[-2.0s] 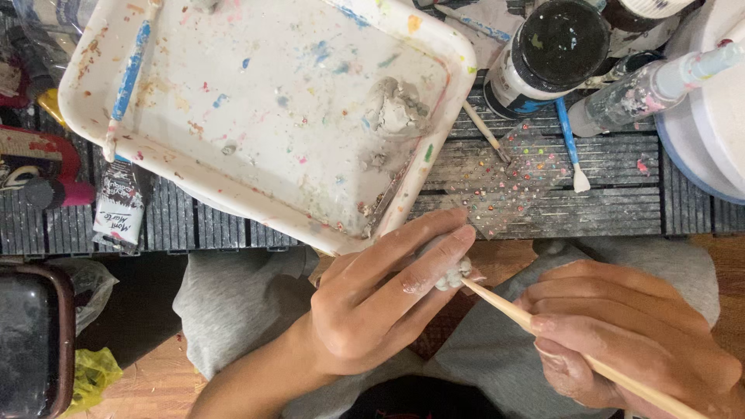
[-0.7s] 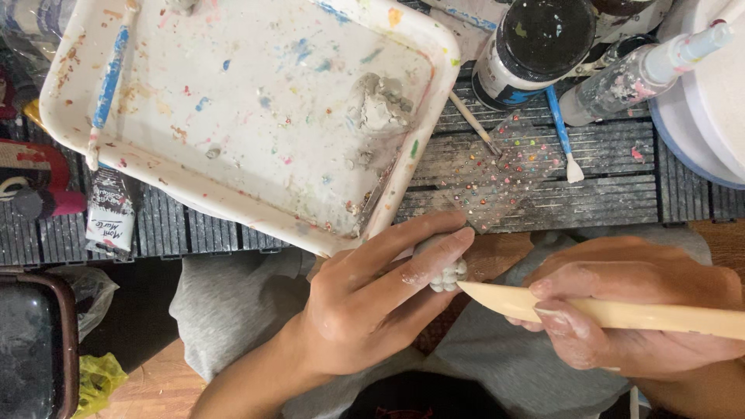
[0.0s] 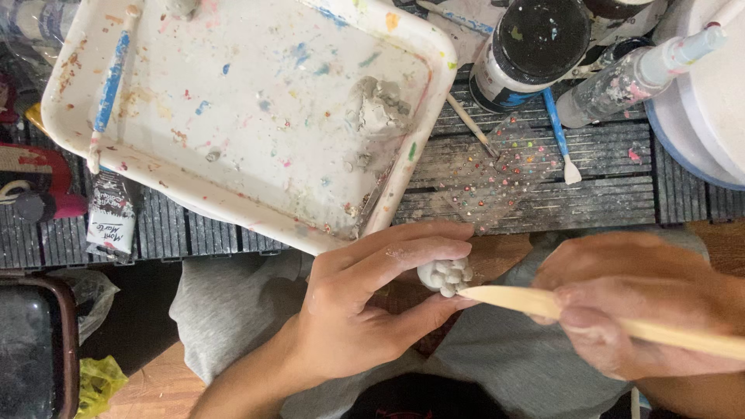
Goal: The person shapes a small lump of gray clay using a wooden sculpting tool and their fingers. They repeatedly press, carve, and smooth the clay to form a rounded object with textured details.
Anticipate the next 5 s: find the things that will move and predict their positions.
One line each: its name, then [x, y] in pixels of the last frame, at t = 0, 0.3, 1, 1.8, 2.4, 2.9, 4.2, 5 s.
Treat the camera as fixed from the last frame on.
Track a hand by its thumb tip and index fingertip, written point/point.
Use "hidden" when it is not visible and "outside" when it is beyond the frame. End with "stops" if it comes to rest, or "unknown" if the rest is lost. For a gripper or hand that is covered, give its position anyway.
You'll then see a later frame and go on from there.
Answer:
small sculpted gray clay piece: [445, 271] [445, 276] [448, 281] [453, 318] [455, 362] [454, 375] [457, 325] [457, 328]
wooden sculpting knife: [611, 321] [609, 328] [615, 344] [608, 369] [610, 355] [610, 358] [627, 348] [622, 340]
left hand: [466, 302]/[461, 245] [468, 305]/[462, 247] [470, 310]/[463, 257] [457, 356]/[481, 301] [445, 409]/[481, 364] [440, 416]/[481, 372] [465, 353]/[484, 307] [465, 354]/[484, 308]
right hand: [536, 321]/[525, 295] [561, 311]/[577, 292] [556, 327]/[548, 312] [565, 402]/[571, 351] [588, 414]/[554, 347] outside/[569, 370] [653, 393]/[619, 341] [637, 364]/[624, 332]

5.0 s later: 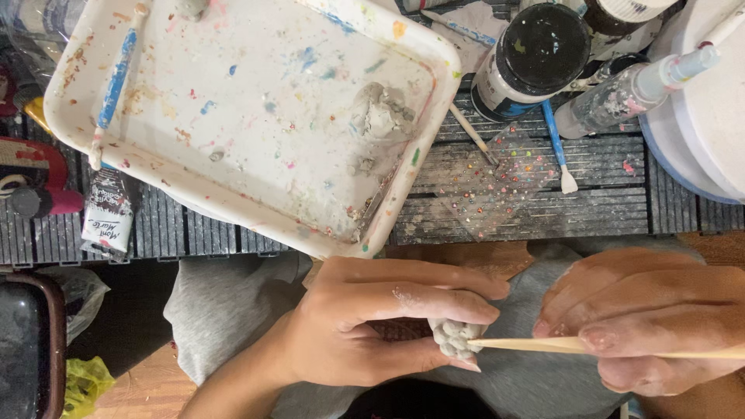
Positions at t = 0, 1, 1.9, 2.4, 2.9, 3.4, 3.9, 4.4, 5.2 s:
small sculpted gray clay piece: [456, 333] [458, 311] [452, 291] [448, 287] [444, 290] [447, 290] [451, 286] [445, 263] [440, 273]
wooden sculpting knife: [617, 348] [623, 337] [629, 316] [551, 358] [534, 368] [579, 367] [572, 350] [556, 362] [575, 353]
left hand: [463, 359]/[484, 313] [466, 326]/[479, 273] [469, 325]/[472, 271] [460, 324]/[465, 264] [451, 333]/[464, 266] [440, 336]/[463, 260] [450, 333]/[465, 255] [462, 307]/[443, 226] [454, 324]/[441, 244]
right hand: [631, 371]/[618, 340] [604, 329]/[598, 301] [625, 328]/[629, 281] [532, 394]/[556, 356] [525, 363]/[536, 347] [573, 380]/[575, 350] [555, 387]/[575, 342] [535, 376]/[549, 343] [537, 338]/[519, 300]

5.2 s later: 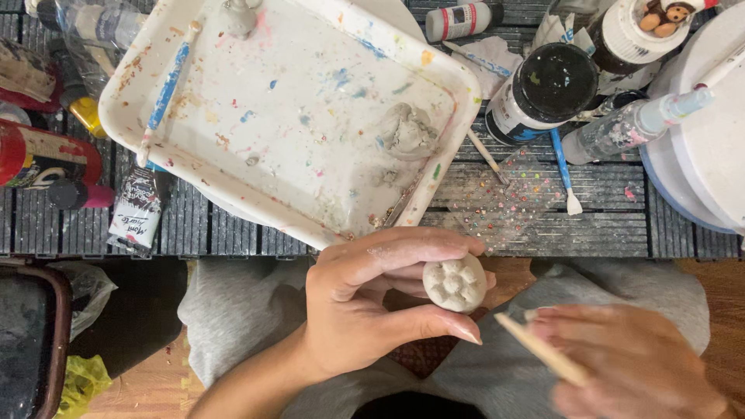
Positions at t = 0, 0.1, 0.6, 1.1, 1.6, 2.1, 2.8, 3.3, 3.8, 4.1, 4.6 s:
small sculpted gray clay piece: [454, 282] [457, 283] [452, 280] [459, 286] [459, 287] [460, 288] [455, 288] [456, 283] [457, 300] [464, 303] [445, 273]
wooden sculpting knife: [576, 374] [599, 368] [554, 365] [594, 364] [623, 344] [617, 356] [588, 366] [630, 332] [600, 203] [487, 140] [508, 148]
left hand: [466, 331]/[456, 254] [467, 332]/[458, 255] [472, 319]/[455, 253] [475, 314]/[462, 262] [475, 310]/[459, 262] [476, 310]/[464, 260] [476, 316]/[454, 262] [472, 318]/[458, 260] [453, 330]/[475, 271] [459, 328]/[485, 283] [443, 301]/[460, 250]
right hand: [538, 358]/[522, 318] [576, 372]/[605, 363] [544, 370]/[558, 356] [567, 377]/[576, 355] [577, 326]/[544, 299] [603, 379]/[599, 352] [589, 382]/[592, 359] [629, 346]/[616, 316] [610, 198]/[587, 193] [498, 142]/[474, 135] [516, 151]/[501, 131]

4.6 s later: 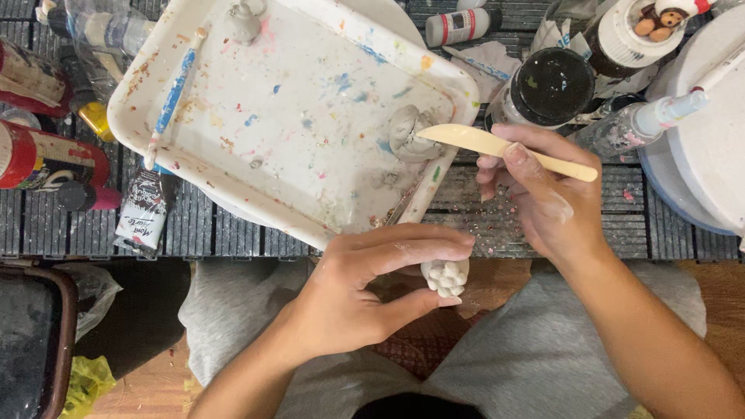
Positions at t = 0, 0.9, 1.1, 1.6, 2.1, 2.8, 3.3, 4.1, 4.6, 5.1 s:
small sculpted gray clay piece: [445, 274] [441, 261] [440, 263] [442, 273] [444, 286] [447, 300] [445, 323] [449, 326] [453, 303] [458, 302]
wooden sculpting knife: [508, 150] [594, 303] [589, 304] [587, 320] [606, 337] [603, 345] [602, 352] [608, 372] [621, 350] [546, 397]
left hand: [442, 302]/[459, 251] [447, 290]/[450, 231] [442, 290]/[451, 235] [444, 308]/[453, 244] [451, 329]/[455, 255] [445, 338]/[461, 254] [439, 352]/[473, 276] [441, 325]/[474, 297] [429, 293]/[481, 278] [443, 292]/[487, 278]
right hand: [515, 153]/[500, 134] [606, 310]/[600, 281] [584, 309]/[575, 282] [585, 335]/[578, 309] [609, 370]/[590, 339] [616, 386]/[602, 350] [626, 388]/[598, 352] [616, 418]/[601, 370] [630, 369]/[621, 335] [549, 411]/[552, 392]

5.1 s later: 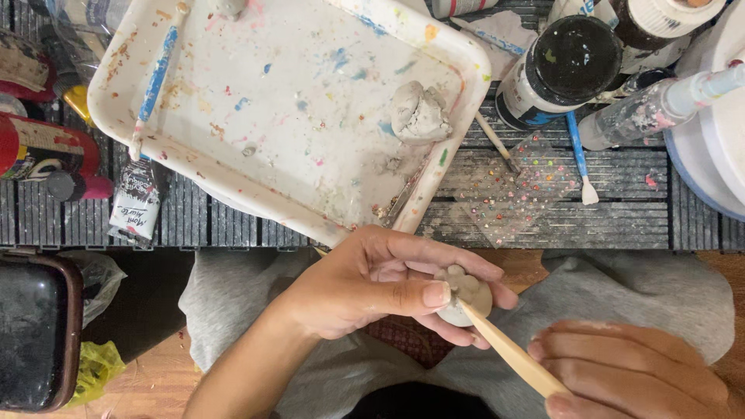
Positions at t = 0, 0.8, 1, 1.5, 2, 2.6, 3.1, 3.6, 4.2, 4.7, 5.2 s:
small sculpted gray clay piece: [463, 297] [462, 276] [463, 278] [466, 290] [466, 292] [469, 343] [475, 343] [474, 338] [475, 344] [474, 344] [445, 262]
wooden sculpting knife: [553, 391] [567, 403] [548, 396] [572, 369] [601, 367] [600, 399] [636, 379] [626, 341] [625, 328] [626, 283] [557, 385]
left hand: [447, 288]/[494, 271] [448, 282]/[484, 245] [447, 289]/[480, 248] [445, 301]/[485, 259] [449, 301]/[489, 261] [472, 340]/[504, 330] [478, 329]/[509, 331] [474, 345]/[508, 330] [467, 358]/[507, 333] [457, 352]/[501, 326] [434, 310]/[438, 248]
right hand: [556, 405]/[560, 387] [566, 410]/[557, 373] [570, 406]/[553, 374] [596, 397]/[597, 362] [615, 402]/[613, 372] outside/[621, 418] [682, 409]/[658, 392] [692, 339]/[619, 351] [693, 336]/[613, 351] [689, 275]/[623, 296] [582, 387]/[579, 366]

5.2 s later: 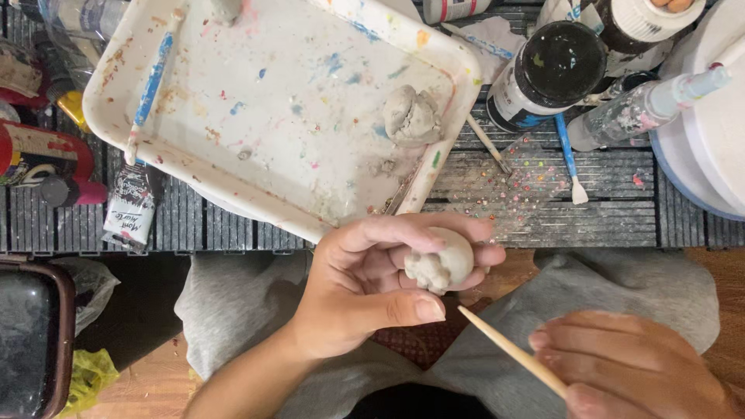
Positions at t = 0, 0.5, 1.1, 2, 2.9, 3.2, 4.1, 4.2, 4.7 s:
small sculpted gray clay piece: [440, 261] [438, 262] [434, 256] [444, 261] [445, 268] [448, 252] [467, 232] [461, 232] [465, 264]
wooden sculpting knife: [553, 383] [530, 370] [557, 352] [553, 349] [592, 354] [649, 265] [535, 189] [531, 190] [553, 208]
left hand: [430, 308]/[433, 248] [438, 316]/[425, 267] [460, 307]/[441, 229] [466, 304]/[443, 226] [464, 282]/[456, 240] [445, 286]/[456, 232] [435, 243]/[457, 202] [434, 238]/[452, 197] [428, 256]/[446, 191]
right hand: [577, 385]/[573, 363] [541, 379]/[549, 364] [557, 364]/[575, 346] [534, 361]/[536, 341] [573, 379]/[589, 349] [611, 295]/[631, 257] [488, 251]/[530, 222] [493, 248]/[526, 219] [477, 303]/[543, 246]

